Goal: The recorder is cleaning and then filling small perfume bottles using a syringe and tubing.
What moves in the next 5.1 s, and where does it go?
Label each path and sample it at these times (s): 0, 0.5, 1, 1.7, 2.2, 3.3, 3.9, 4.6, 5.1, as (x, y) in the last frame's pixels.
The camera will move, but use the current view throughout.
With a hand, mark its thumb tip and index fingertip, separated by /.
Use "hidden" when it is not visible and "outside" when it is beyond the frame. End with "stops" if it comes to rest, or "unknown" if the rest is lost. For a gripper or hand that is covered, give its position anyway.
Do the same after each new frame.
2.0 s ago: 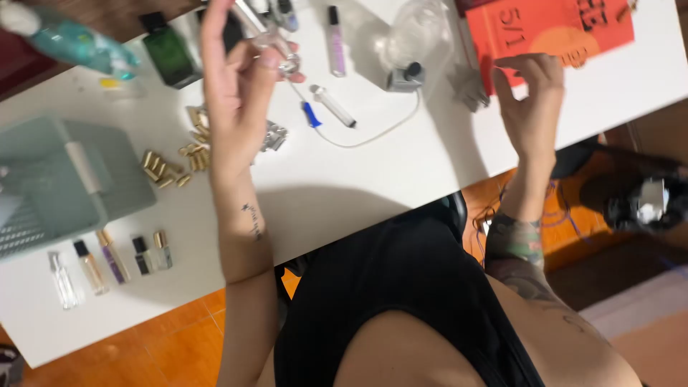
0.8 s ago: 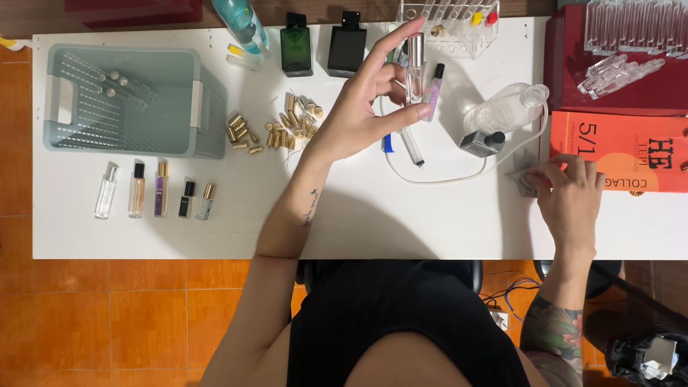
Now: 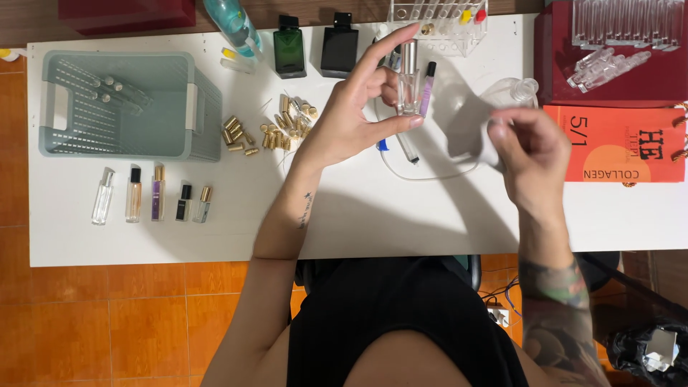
clear glass perfume bottle with silver cap: (407, 76) (411, 91) (407, 85) (405, 92) (399, 85) hidden (407, 96) (410, 123) (412, 108)
white cleaning cloth: (484, 138) (441, 77) (429, 89) (397, 112) (392, 118) (405, 121) (397, 124) (405, 138) (403, 129)
left hand: (418, 129)/(406, 36) (420, 134)/(417, 48) (414, 136)/(409, 37) (389, 96)/(414, 44) (358, 86)/(404, 41) (384, 92)/(428, 61) (373, 81)/(417, 50) (390, 124)/(426, 87) (375, 94)/(426, 67)
right hand: (494, 128)/(497, 118) (472, 69)/(474, 54) (428, 88)/(447, 55) (402, 102)/(402, 95) (402, 113)/(399, 100) (414, 113)/(411, 90) (409, 113)/(403, 99) (417, 141)/(412, 121) (418, 121)/(412, 105)

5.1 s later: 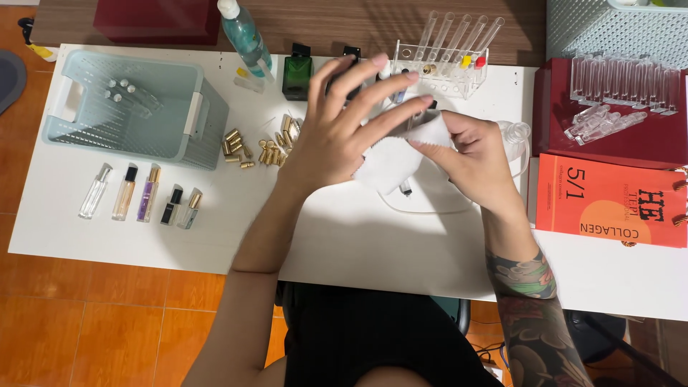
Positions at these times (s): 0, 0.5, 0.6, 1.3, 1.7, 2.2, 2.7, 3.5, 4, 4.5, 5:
clear glass perfume bottle with silver cap: (409, 134) (404, 127) (405, 135) (402, 127) (401, 124) (399, 120) (402, 122) hidden hidden (403, 129) (406, 118)
white cleaning cloth: (400, 154) (397, 163) (399, 158) (396, 161) (396, 161) (395, 156) (397, 146) (397, 152) (397, 154) (395, 150) (398, 140)
left hand: (377, 119)/(422, 99) (392, 125)/(416, 93) (380, 129)/(415, 104) (374, 125)/(414, 92) (401, 133)/(412, 88) (399, 135)/(405, 86) (399, 134)/(406, 92) (405, 136)/(421, 98) (398, 134)/(421, 101) (392, 128)/(419, 96) (403, 148)/(405, 88)
right hand: (414, 148)/(411, 133) (410, 154)/(406, 140) (410, 158)/(406, 139) (409, 151)/(406, 144) (407, 157)/(406, 143) (403, 163)/(399, 147) (406, 156)/(405, 140) (409, 135)/(408, 126) (409, 139)/(405, 131) (411, 139)/(406, 130) (413, 150)/(404, 134)

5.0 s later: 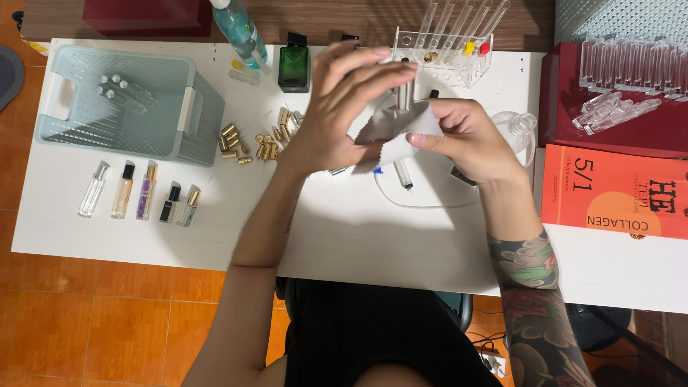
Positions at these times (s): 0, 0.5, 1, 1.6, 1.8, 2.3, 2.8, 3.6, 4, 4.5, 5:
clear glass perfume bottle with silver cap: (404, 108) (405, 114) (407, 120) (401, 105) (401, 104) (404, 105) (404, 104) (406, 127) (404, 123) (405, 128) (401, 123)
white cleaning cloth: (397, 130) (399, 148) (399, 145) (391, 138) (391, 138) (395, 140) (393, 139) (395, 150) (392, 157) (394, 155) (394, 162)
left hand: (402, 139)/(402, 76) (405, 118)/(417, 89) (398, 121)/(409, 84) (407, 120)/(394, 67) (396, 114)/(393, 67) (386, 110)/(399, 67) (395, 114)/(399, 65) (393, 124)/(410, 89) (375, 120)/(401, 84) (390, 120)/(410, 88) (388, 121)/(402, 85)
right hand: (412, 141)/(403, 124) (414, 126)/(409, 118) (417, 131)/(407, 125) (402, 138)/(397, 133) (402, 137)/(396, 133) (406, 138)/(398, 131) (404, 137)/(399, 129) (410, 140)/(405, 130) (400, 156)/(400, 144) (406, 144)/(411, 147) (404, 155)/(400, 143)

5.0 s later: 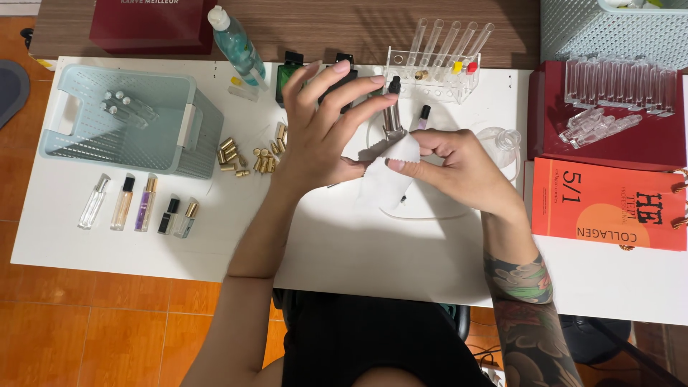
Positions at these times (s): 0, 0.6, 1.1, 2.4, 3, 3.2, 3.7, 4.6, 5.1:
clear glass perfume bottle with silver cap: (392, 135) (396, 141) hidden (397, 147) (398, 146) (399, 146) (395, 140) (399, 146) (399, 148)
white cleaning cloth: (387, 173) (392, 156) (393, 165) (393, 173) (392, 165) (393, 168) (391, 164) (395, 165) (393, 170)
left hand: (381, 135)/(393, 101) (381, 134)/(397, 106) (382, 132)/(411, 114) (366, 142)/(404, 114) (376, 133)/(406, 115) (397, 156)/(400, 114) (380, 133)/(396, 104) (374, 137)/(407, 113) (385, 156)/(401, 115)
right hand: (396, 166)/(392, 155) (400, 156)/(404, 149) (404, 155)/(426, 156) (403, 164)/(408, 160) (407, 155)/(402, 143) (410, 169)/(399, 146) (405, 156)/(398, 146) (408, 156)/(409, 152) (404, 167)/(400, 152)

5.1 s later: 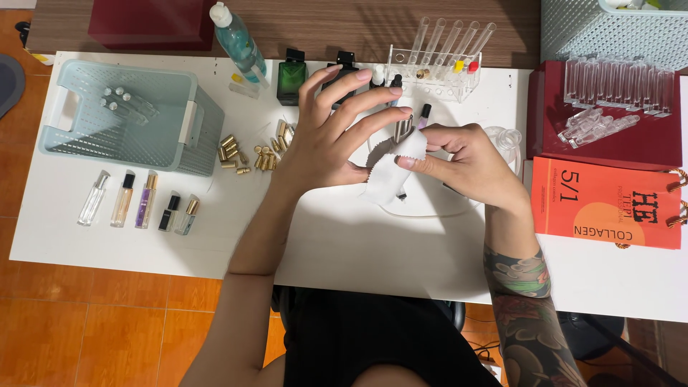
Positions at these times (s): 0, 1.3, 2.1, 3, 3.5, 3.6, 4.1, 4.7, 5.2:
white cleaning cloth: (393, 168) (395, 159) (392, 169) (395, 160) (404, 158) (404, 158) (407, 153) stops
left hand: (386, 153)/(403, 111) (377, 132)/(405, 104) (384, 137)/(406, 106) (386, 129)/(408, 108) (407, 166)/(417, 107) (397, 151)/(419, 106) (405, 174)/(417, 104) (405, 165)/(417, 107) (412, 170)/(422, 108)
right hand: (405, 165)/(401, 149) (407, 154)/(403, 146) (405, 161)/(399, 148) (405, 158)/(415, 145) (424, 133)/(414, 131) (417, 140)/(407, 129) (427, 133)/(417, 124) (416, 132)/(407, 122) (415, 134)/(404, 120)

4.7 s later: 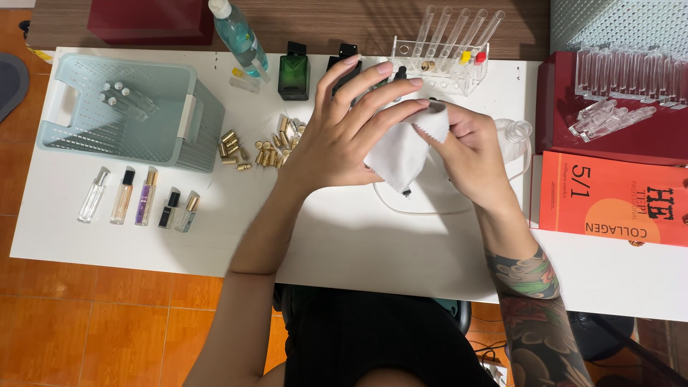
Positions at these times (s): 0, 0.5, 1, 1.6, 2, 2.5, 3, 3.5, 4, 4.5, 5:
clear glass perfume bottle with silver cap: hidden hidden (397, 115) hidden hidden hidden (414, 129) (407, 126) (404, 126) stops
left hand: (409, 162)/(421, 102) (416, 167)/(426, 103) (405, 145)/(398, 81) (413, 170)/(427, 105) (415, 165)/(421, 106) (412, 160)/(421, 105) (410, 152)/(427, 100) (401, 136)/(413, 85) (404, 161)/(407, 96) (415, 159)/(422, 93) (398, 132)/(406, 89)
right hand: (421, 128)/(411, 118) (419, 130)/(407, 116) (413, 144)/(406, 133) (428, 133)/(422, 126) (415, 131)/(405, 119) (412, 136)/(403, 121) (424, 131)/(414, 117) (417, 136)/(407, 118) (421, 121)/(412, 120) (421, 122)/(408, 115) (406, 139)/(398, 119)

